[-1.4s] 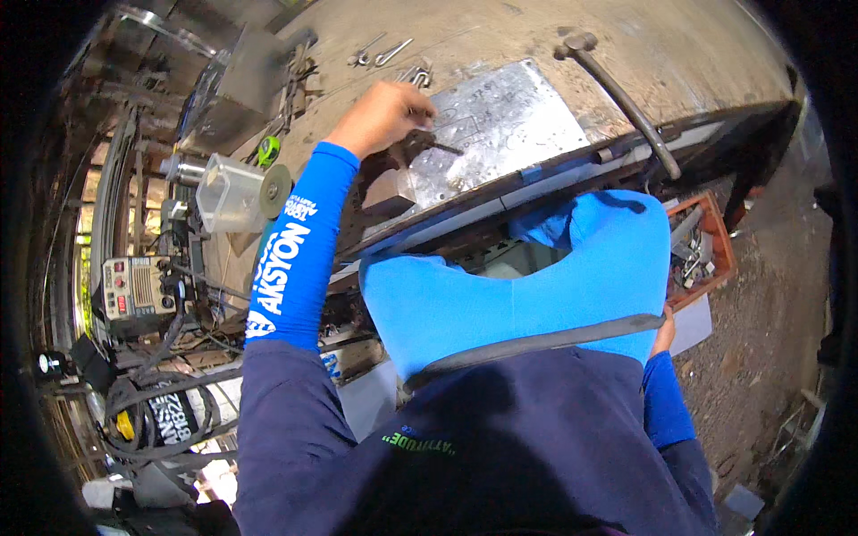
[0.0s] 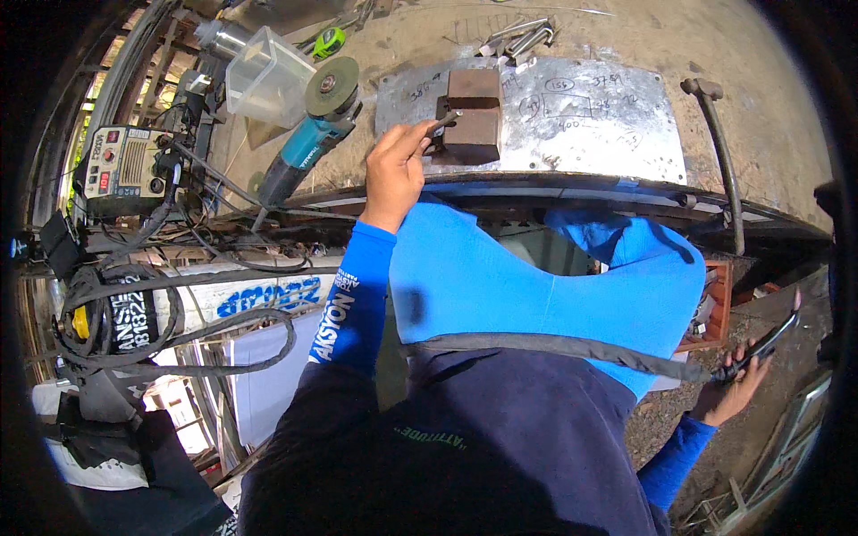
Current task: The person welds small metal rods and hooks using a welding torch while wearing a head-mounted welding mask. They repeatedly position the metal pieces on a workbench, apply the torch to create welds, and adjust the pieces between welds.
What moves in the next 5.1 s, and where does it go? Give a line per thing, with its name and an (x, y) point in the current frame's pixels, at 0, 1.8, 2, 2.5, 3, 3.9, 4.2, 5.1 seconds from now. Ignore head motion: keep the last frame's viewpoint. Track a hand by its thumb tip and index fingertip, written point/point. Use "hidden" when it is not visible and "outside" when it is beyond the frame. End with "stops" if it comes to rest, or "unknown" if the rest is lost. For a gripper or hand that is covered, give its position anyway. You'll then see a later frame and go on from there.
black TIG welding torch with pink nozzle: (761, 347) (529, 117) (539, 114) (536, 119) (527, 123) (534, 118) (543, 109) (528, 124)
right hand: (753, 362)/(765, 346) (573, 199)/(583, 136) (575, 196)/(593, 134) (575, 203)/(592, 139) (569, 204)/(580, 142) (573, 197)/(592, 135) (568, 197)/(590, 140) (548, 212)/(573, 154)

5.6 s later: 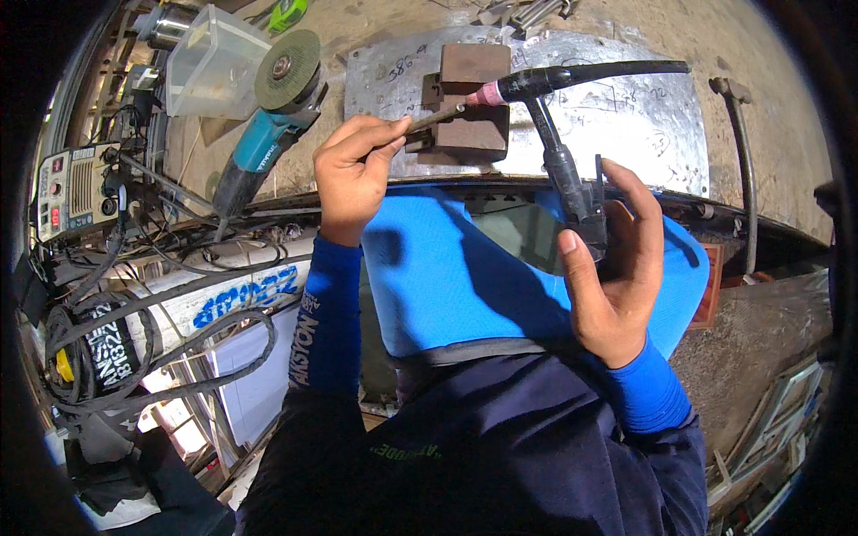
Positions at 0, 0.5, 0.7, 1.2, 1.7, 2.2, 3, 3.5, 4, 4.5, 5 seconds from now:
black TIG welding torch with pink nozzle: (544, 123) (547, 132) (543, 122) (542, 120) (534, 121) (548, 119) (540, 122) (539, 122) (549, 146) (544, 120) (537, 122)

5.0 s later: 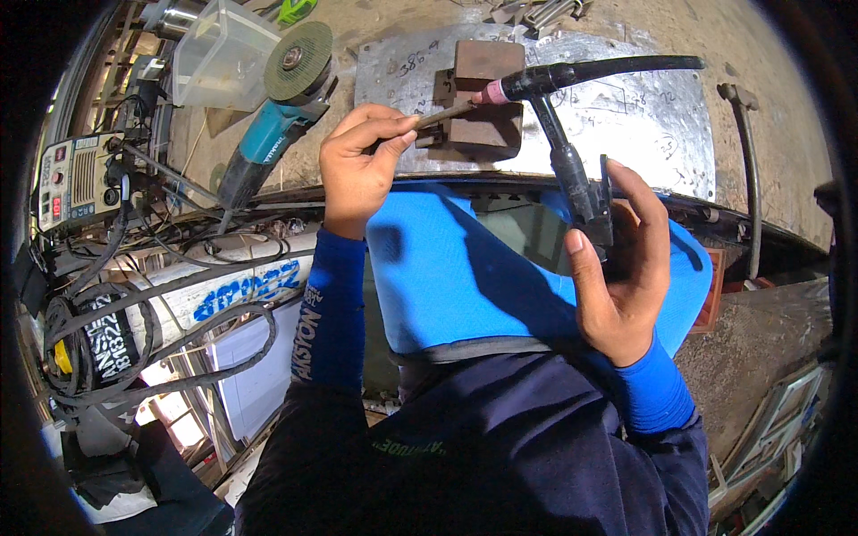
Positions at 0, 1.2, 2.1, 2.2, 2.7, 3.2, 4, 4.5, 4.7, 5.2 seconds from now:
black TIG welding torch with pink nozzle: (550, 122) (565, 119) (565, 115) (565, 116) (554, 116) (548, 118) (558, 116) (551, 118) (555, 117) (561, 116)
right hand: (578, 237)/(612, 168) (588, 233)/(623, 162) (586, 229)/(622, 158) (588, 231)/(621, 161) (586, 229)/(621, 154) (580, 236)/(609, 166) (589, 228)/(620, 155) (581, 233)/(605, 162) (582, 230)/(615, 159) (593, 228)/(623, 157)

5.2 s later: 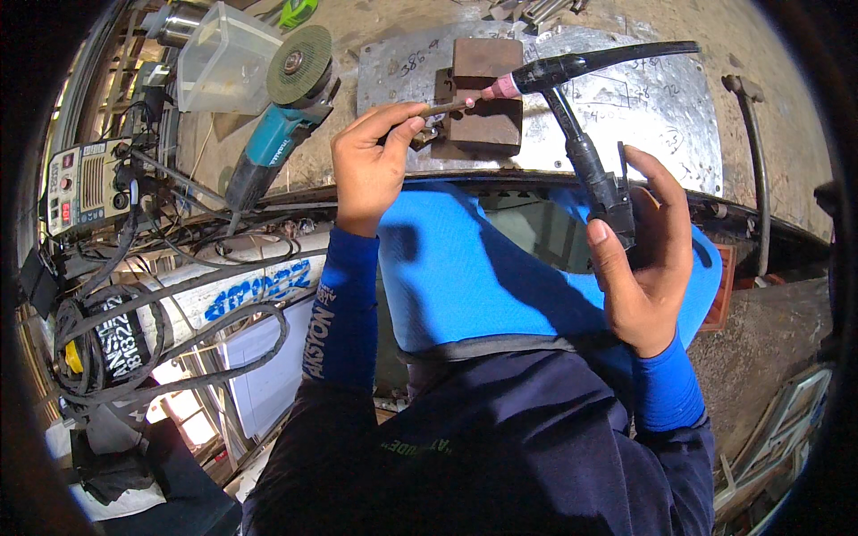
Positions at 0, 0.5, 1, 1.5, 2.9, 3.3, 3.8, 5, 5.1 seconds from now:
black TIG welding torch with pink nozzle: (563, 114) (546, 118) (566, 111) (568, 111) (542, 114) (539, 107) (540, 108) (540, 112) (561, 145)
left hand: (418, 120)/(420, 106) (401, 123)/(404, 111) (418, 118)/(423, 103) (422, 117)/(430, 97) (411, 140)/(433, 107) (416, 134)/(431, 102) (410, 135)/(426, 104) stops
right hand: (597, 227)/(627, 154) (587, 231)/(611, 159) (596, 226)/(626, 154) (595, 233)/(622, 161) (583, 225)/(609, 151) (584, 216)/(607, 148) (578, 219)/(603, 147) (586, 222)/(608, 151) (589, 219)/(609, 148)

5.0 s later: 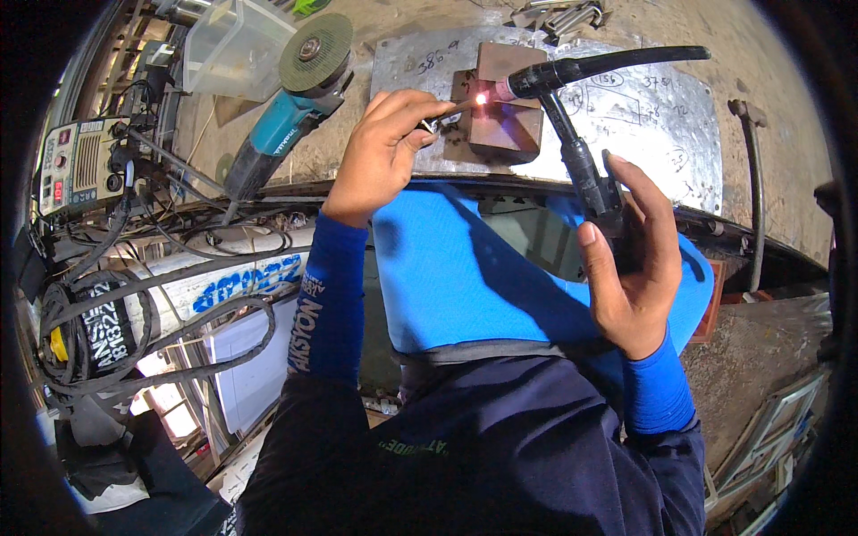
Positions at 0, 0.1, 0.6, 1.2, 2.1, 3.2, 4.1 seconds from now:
black TIG welding torch with pink nozzle: (559, 118) (577, 152) (569, 109) (572, 110) (561, 108) (566, 104) (555, 110)

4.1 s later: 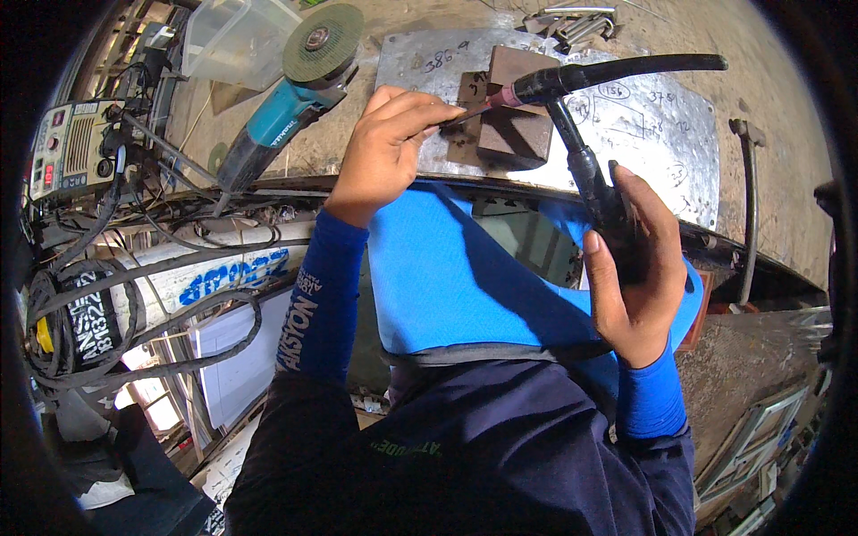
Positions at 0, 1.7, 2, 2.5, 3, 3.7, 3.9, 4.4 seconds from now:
left hand: (428, 127)/(454, 111) (426, 131)/(431, 107) (424, 124)/(440, 97) (424, 122)/(438, 98) (429, 120)/(443, 97) (422, 117)/(437, 99) stops
right hand: (601, 237)/(625, 175) (603, 241)/(623, 181) (603, 238)/(635, 172) (608, 237)/(640, 173) (603, 239)/(629, 176) (611, 236)/(643, 173) (605, 237)/(636, 171) (603, 239)/(624, 179)

